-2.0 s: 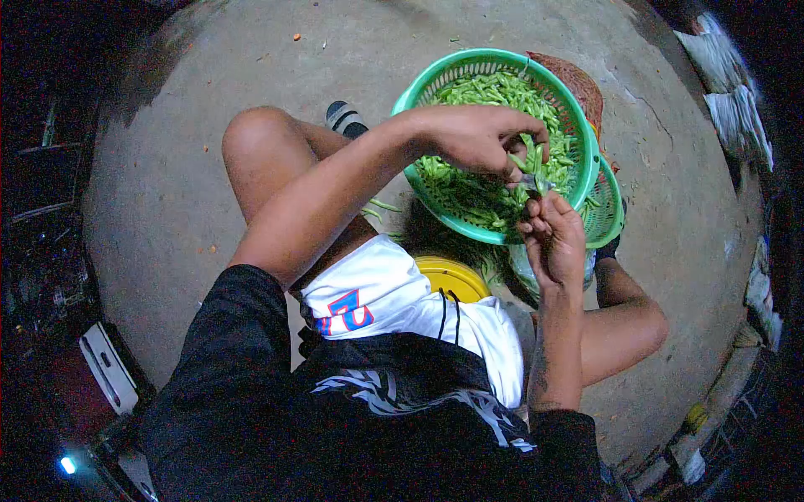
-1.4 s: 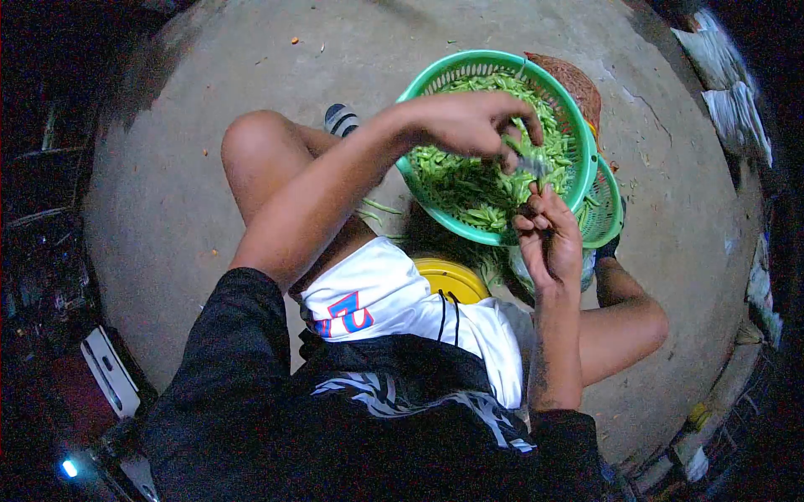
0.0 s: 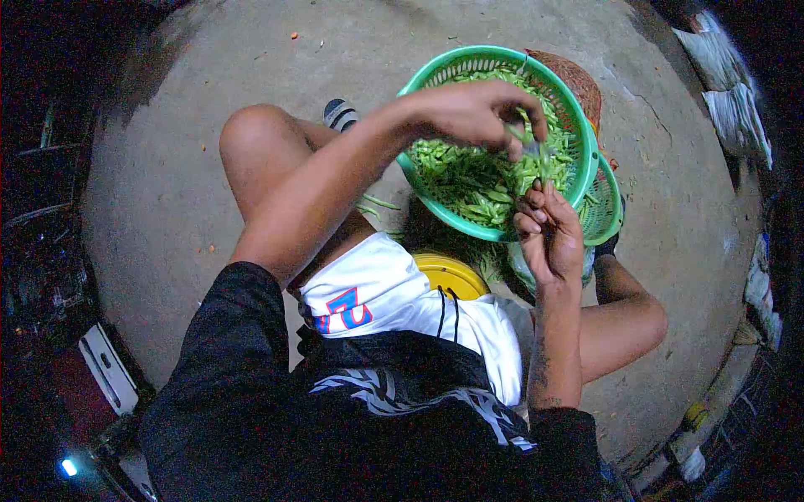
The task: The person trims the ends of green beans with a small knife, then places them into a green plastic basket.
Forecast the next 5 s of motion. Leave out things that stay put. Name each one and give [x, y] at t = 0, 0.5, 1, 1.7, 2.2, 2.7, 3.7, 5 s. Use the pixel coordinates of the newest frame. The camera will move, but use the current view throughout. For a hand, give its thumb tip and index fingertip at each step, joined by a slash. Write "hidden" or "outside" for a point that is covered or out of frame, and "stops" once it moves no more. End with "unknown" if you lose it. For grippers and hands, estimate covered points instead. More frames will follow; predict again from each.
small knife: [528, 147] [539, 130] [511, 114] [527, 118] [520, 118] [521, 112] [515, 110] [514, 96]
bunch of green beans: hidden hidden hidden hidden [566, 165] [578, 187] [580, 199] [640, 164]
left hand: [518, 156]/[537, 138] [521, 137]/[546, 122] [492, 118]/[511, 96] [498, 120]/[526, 100] [498, 116]/[526, 99] [501, 108]/[528, 96] [485, 111]/[521, 93] [510, 96]/[493, 93]
right hand: [553, 188]/[542, 187] [551, 190]/[546, 179] [667, 165]/[665, 160] [579, 172]/[584, 163] [564, 170]/[569, 167] [582, 174]/[592, 171] [579, 195]/[587, 195] [646, 152]/[635, 144]

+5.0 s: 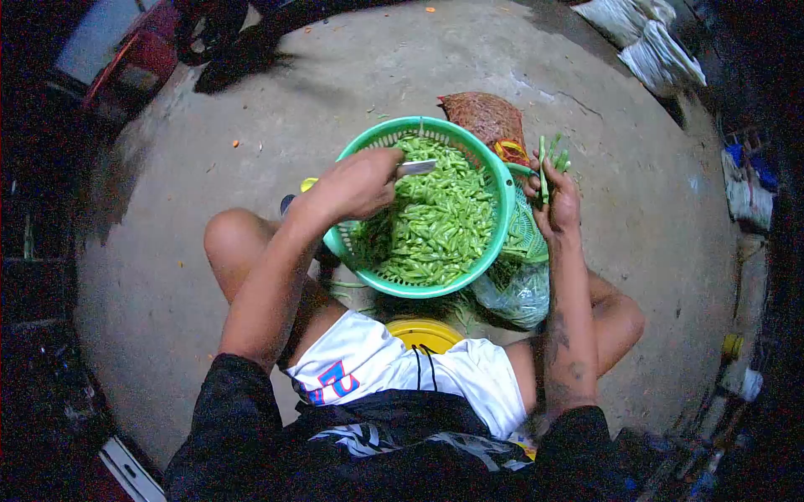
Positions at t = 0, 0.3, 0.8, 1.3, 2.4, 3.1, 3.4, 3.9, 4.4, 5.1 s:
small knife: [407, 168] [443, 179] [426, 189] [418, 181] [423, 194] [424, 197] [426, 203] [444, 229] [429, 204] [440, 224]
bunch of green beans: [549, 172] [501, 211] [466, 232] [476, 235] stops
left hand: [402, 171]/[391, 172] [437, 184]/[447, 166] [420, 197]/[429, 184] [413, 190]/[425, 173] [412, 202]/[427, 182] [414, 205]/[429, 186] [417, 209]/[435, 188] [430, 232]/[448, 208] [417, 218]/[434, 196] [423, 231]/[442, 213]
right hand: [550, 158]/[539, 155] [497, 199]/[491, 197] [472, 232]/[467, 229] [483, 241]/[481, 237] [480, 240]/[477, 234] [476, 238]/[476, 233] [474, 238]/[474, 233] [467, 239]/[465, 235] stops

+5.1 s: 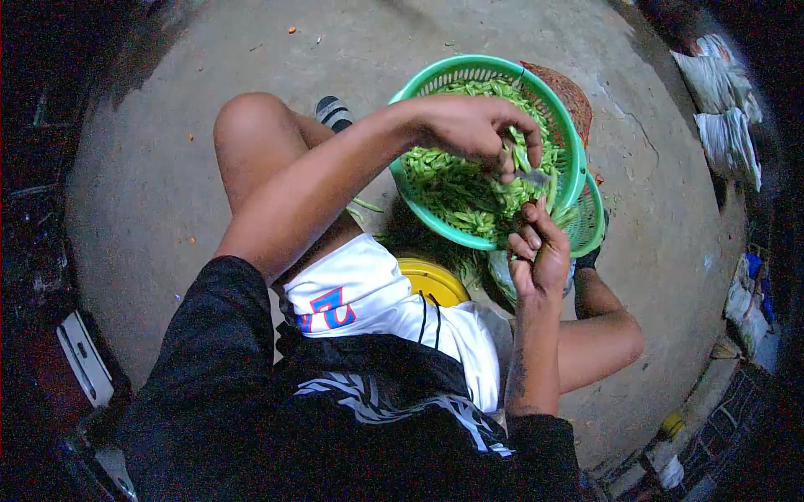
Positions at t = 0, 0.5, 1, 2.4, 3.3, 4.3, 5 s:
small knife: [525, 176] [527, 174] [518, 166] [516, 158] [517, 150] [525, 183] [521, 171]
left hand: [505, 175]/[529, 166] [511, 173]/[538, 160] [503, 161]/[526, 149] [499, 155]/[524, 146] [501, 158]/[528, 143] [511, 179]/[535, 167] [508, 169]/[531, 162]
right hand: [542, 206]/[538, 200] [538, 201]/[520, 199] [541, 212]/[521, 209] [544, 210]/[525, 202] stops

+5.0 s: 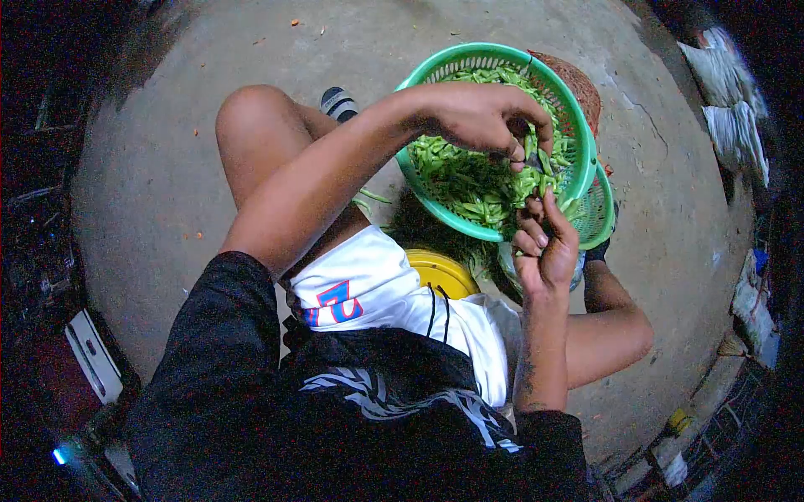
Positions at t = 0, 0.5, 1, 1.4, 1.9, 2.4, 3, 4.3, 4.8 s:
small knife: [531, 161] [535, 151] [533, 145] [536, 164] [531, 141] [527, 134] [527, 129] [526, 129] [529, 140]
left hand: [517, 159]/[542, 152] [518, 154]/[546, 148] [514, 144]/[541, 137] [514, 159]/[541, 153] [508, 143]/[536, 137] [508, 132]/[531, 123] [512, 135]/[537, 127] [511, 138]/[534, 121] [504, 138]/[533, 124]
right hand: [554, 195]/[542, 192] [554, 197]/[550, 193] [559, 189]/[541, 173] [553, 197]/[535, 180] [553, 198]/[540, 192] [554, 197]/[545, 191] [556, 197]/[547, 193] [553, 197]/[546, 191] [558, 192]/[540, 169]

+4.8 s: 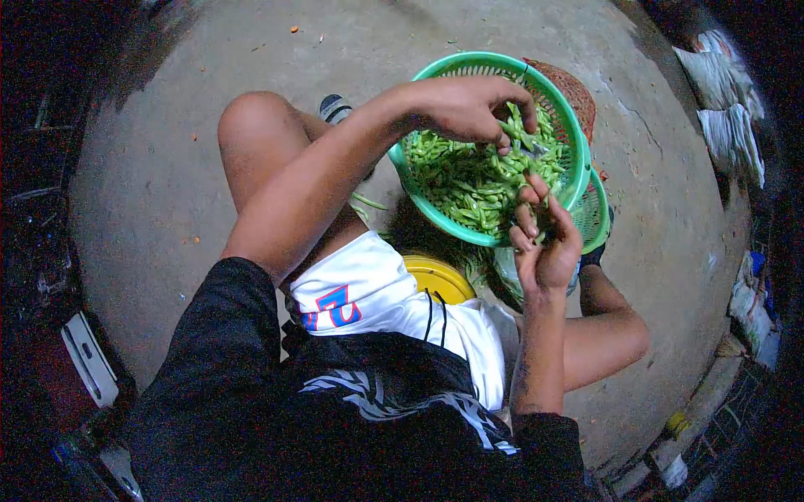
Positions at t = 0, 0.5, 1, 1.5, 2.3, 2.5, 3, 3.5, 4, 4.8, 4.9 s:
small knife: [525, 147] [529, 178] [529, 165] [510, 106] [525, 148] [522, 139] [525, 156] [528, 179] [523, 135] [533, 186] [530, 151]
left hand: [500, 145]/[529, 131] [506, 178]/[533, 171] [506, 166]/[532, 150] [486, 117]/[513, 107] [503, 148]/[527, 134] [506, 145]/[526, 135] [507, 154]/[530, 142] [508, 178]/[534, 167] [504, 142]/[524, 130] [514, 186]/[541, 175] [514, 157]/[536, 148]
right hand: [553, 197]/[536, 175] [535, 192]/[516, 188] [545, 199]/[527, 192] [545, 203]/[535, 196] [545, 202]/[538, 195] [546, 203]/[540, 200] [545, 200]/[539, 198] [543, 202]/[537, 201] [546, 203]/[542, 201] stops

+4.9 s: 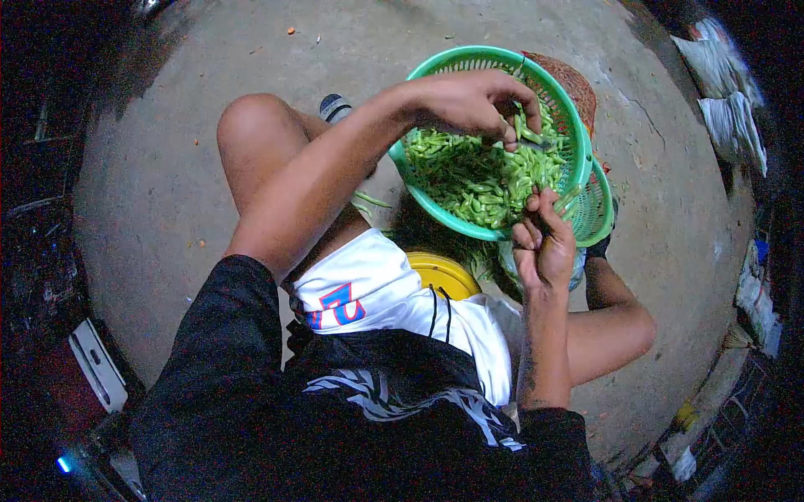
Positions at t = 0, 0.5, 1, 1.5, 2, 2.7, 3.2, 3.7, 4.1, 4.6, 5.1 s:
small knife: [529, 143] [529, 139] [530, 170] [520, 143] [521, 144] [515, 113] [525, 151] [531, 165] [523, 136] [516, 133] [524, 167]
bunch of green beans: [549, 196] [548, 197] [536, 206] [532, 193] [537, 194] [540, 193] [539, 193] [537, 194] [542, 193] [542, 192] [531, 204]
left hand: [512, 150]/[534, 139] [512, 150]/[535, 137] [512, 169]/[537, 157] [501, 150]/[521, 135] [505, 145]/[529, 130] [499, 123]/[522, 110] [509, 153]/[533, 138] [513, 165]/[531, 153] [508, 146]/[528, 133] [506, 141]/[527, 127] [510, 165]/[536, 156]
right hand: [545, 197]/[544, 188] [543, 197]/[542, 185] [546, 193]/[535, 187] [546, 191]/[520, 193] [547, 190]/[528, 195] [551, 193]/[533, 200] [548, 191]/[524, 192] [543, 188]/[537, 194] [546, 192]/[542, 192] [550, 188]/[539, 182] [539, 186]/[520, 184]

